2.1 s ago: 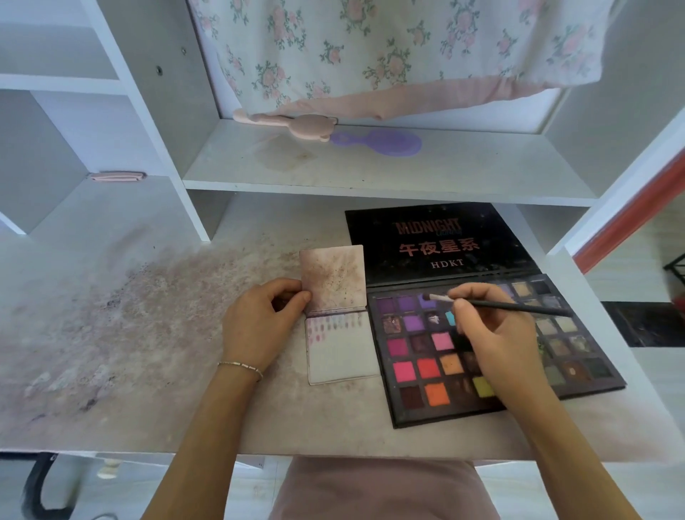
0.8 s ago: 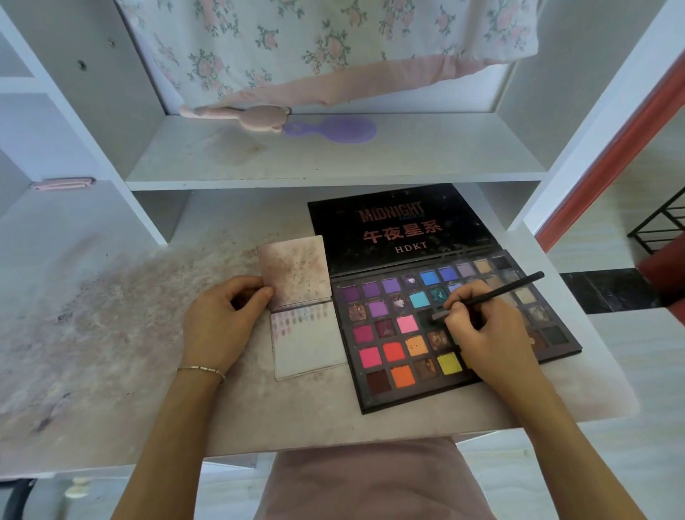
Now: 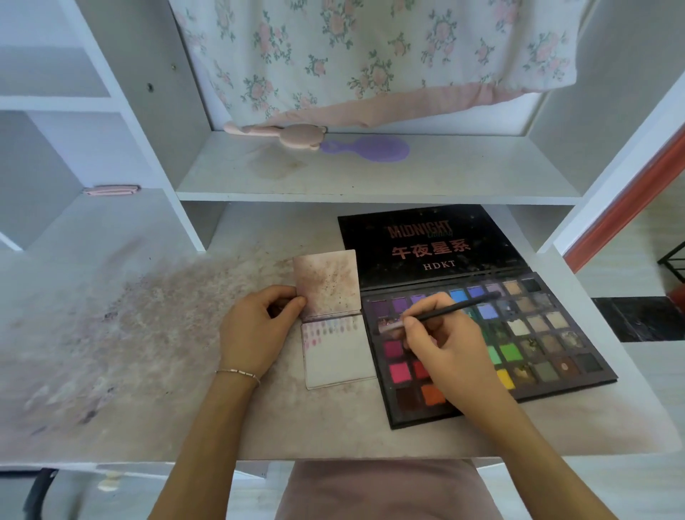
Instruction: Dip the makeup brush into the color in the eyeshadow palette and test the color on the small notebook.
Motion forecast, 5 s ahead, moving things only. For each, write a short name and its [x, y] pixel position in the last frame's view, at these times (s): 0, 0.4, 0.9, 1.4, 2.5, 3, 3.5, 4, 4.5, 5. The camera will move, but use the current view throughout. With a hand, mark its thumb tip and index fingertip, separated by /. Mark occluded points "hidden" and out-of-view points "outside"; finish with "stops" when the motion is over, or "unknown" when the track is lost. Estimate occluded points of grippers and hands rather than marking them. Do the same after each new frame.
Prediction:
black makeup brush: [438, 312] [376, 317] [373, 320] [373, 322] [371, 322] [405, 305] [524, 305] [543, 320] [539, 321] [526, 312]
right hand: [401, 318]/[402, 322] [347, 321]/[350, 326] [344, 327]/[345, 331] [345, 330]/[346, 331] [344, 328]/[345, 331] [371, 304]/[358, 296] [476, 303]/[470, 302] [494, 322]/[496, 323] [492, 326]/[495, 331] [475, 317]/[478, 318]

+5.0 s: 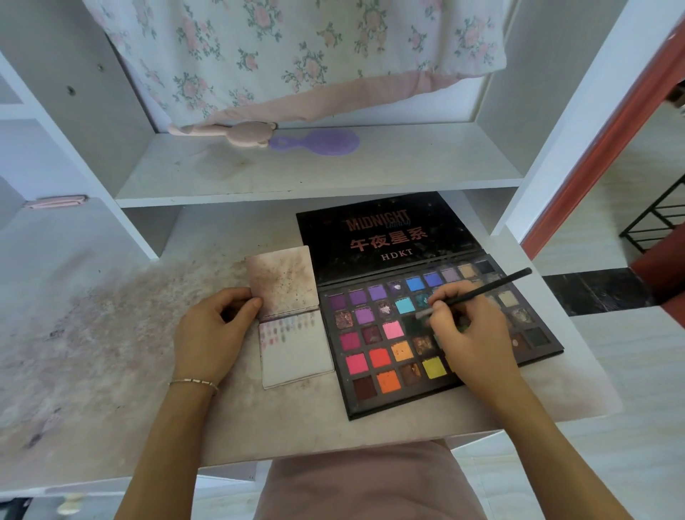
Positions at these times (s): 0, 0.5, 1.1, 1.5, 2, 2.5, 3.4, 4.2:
black makeup brush: [472, 294] [342, 308] [333, 313] [331, 314] [331, 316] [331, 316] [362, 297] [513, 282]
right hand: [428, 302]/[427, 303] [309, 313]/[308, 317] [303, 321]/[305, 322] [303, 323]/[303, 324] [303, 323]/[303, 324] [302, 324]/[302, 326] [332, 297]/[315, 293] [475, 290]/[466, 292]

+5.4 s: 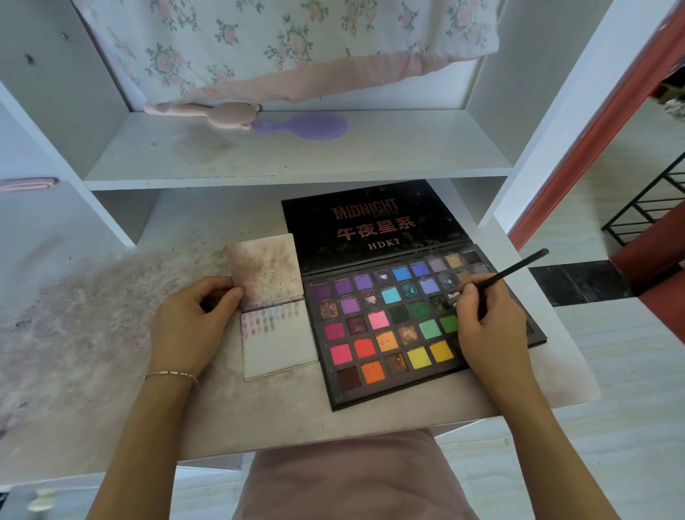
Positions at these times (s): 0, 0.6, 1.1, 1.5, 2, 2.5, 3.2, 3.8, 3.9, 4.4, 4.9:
black makeup brush: [497, 277] [420, 287] [325, 297] [322, 300] [322, 302] [321, 301] [320, 303] [414, 281] [444, 288] [523, 307] [516, 300]
right hand: [463, 285]/[457, 295] [381, 289]/[381, 298] [293, 302]/[296, 308] [291, 305]/[292, 311] [292, 307]/[292, 311] [293, 306]/[291, 311] [292, 309]/[293, 313] [379, 278]/[364, 268] [408, 282]/[395, 273] [488, 296]/[482, 286] [483, 295]/[482, 295]

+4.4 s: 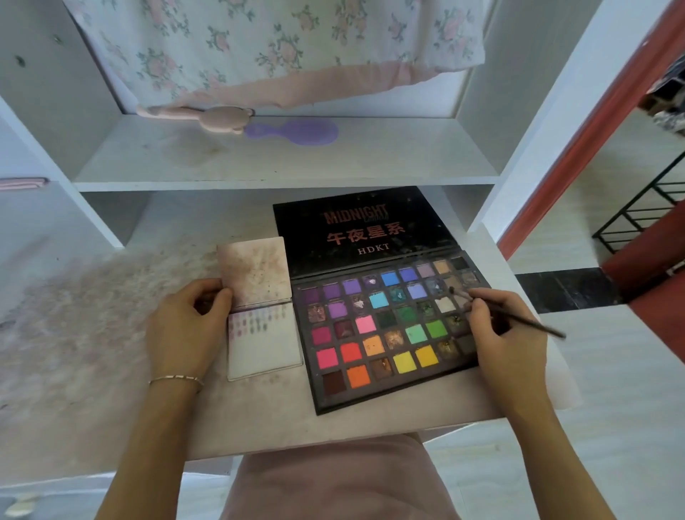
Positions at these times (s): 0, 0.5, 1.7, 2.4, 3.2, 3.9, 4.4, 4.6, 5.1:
black makeup brush: [507, 313] [500, 307] [317, 323] [315, 327] [381, 312] [524, 287] [514, 286] [515, 287] [520, 286]
right hand: [474, 302]/[468, 292] [468, 301]/[468, 301] [290, 319]/[284, 322] [290, 325]/[288, 328] [345, 303]/[331, 297] [498, 281]/[491, 291] [484, 284]/[480, 301] [483, 284]/[479, 301] [486, 284]/[484, 299]

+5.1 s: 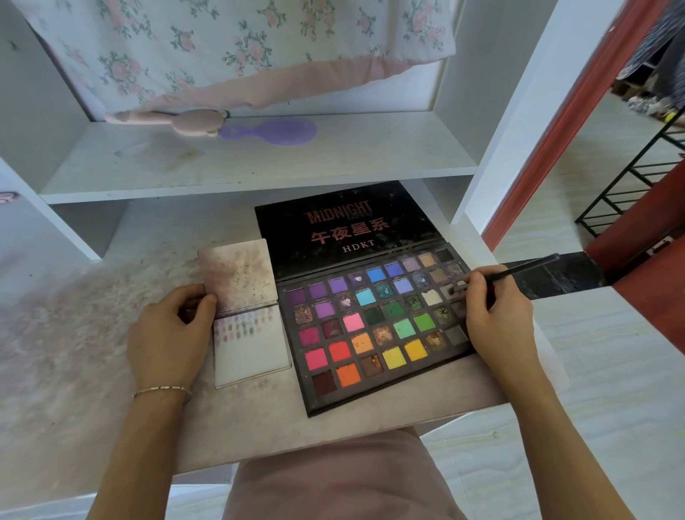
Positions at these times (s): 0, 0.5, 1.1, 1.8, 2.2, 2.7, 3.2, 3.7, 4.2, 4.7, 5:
black makeup brush: [503, 273] [417, 282] [307, 299] [300, 302] [298, 304] [300, 304] [301, 304] [397, 289] [512, 292] stops
right hand: [471, 273]/[468, 289] [379, 283]/[368, 293] [274, 303]/[275, 313] [267, 310]/[268, 321] [267, 311]/[270, 322] [268, 311]/[269, 321] [268, 311]/[269, 322] [358, 286]/[350, 287] [478, 282]/[480, 278] [488, 283]/[491, 282] [487, 282]/[490, 282]

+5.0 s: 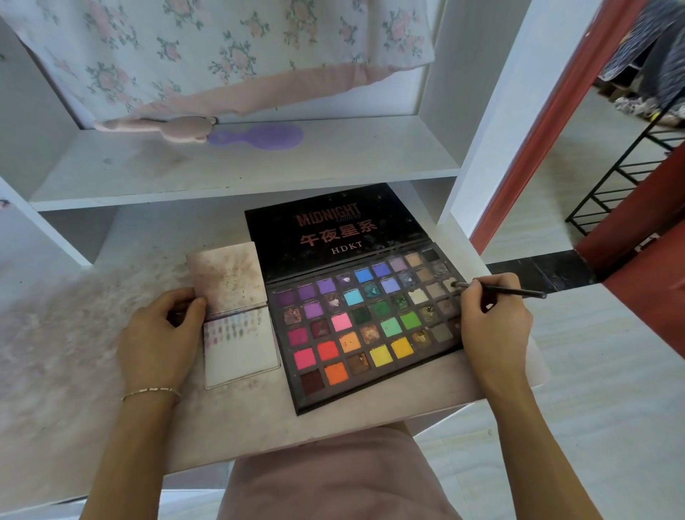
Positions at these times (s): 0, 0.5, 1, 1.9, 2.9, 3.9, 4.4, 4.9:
black makeup brush: [499, 289] [427, 298] [304, 301] [300, 303] [339, 291] [345, 321] stops
left hand: [198, 298]/[199, 290] [199, 298]/[202, 290] [199, 296]/[205, 288] [199, 295]/[205, 288] [199, 295]/[204, 288] [193, 307]/[202, 304] stops
right hand: [471, 280]/[474, 280] [390, 295]/[390, 291] [276, 306]/[271, 312] [276, 307]/[273, 316] [308, 291]/[291, 284] [313, 332]/[306, 343] [316, 339]/[306, 349] [316, 340]/[308, 350]

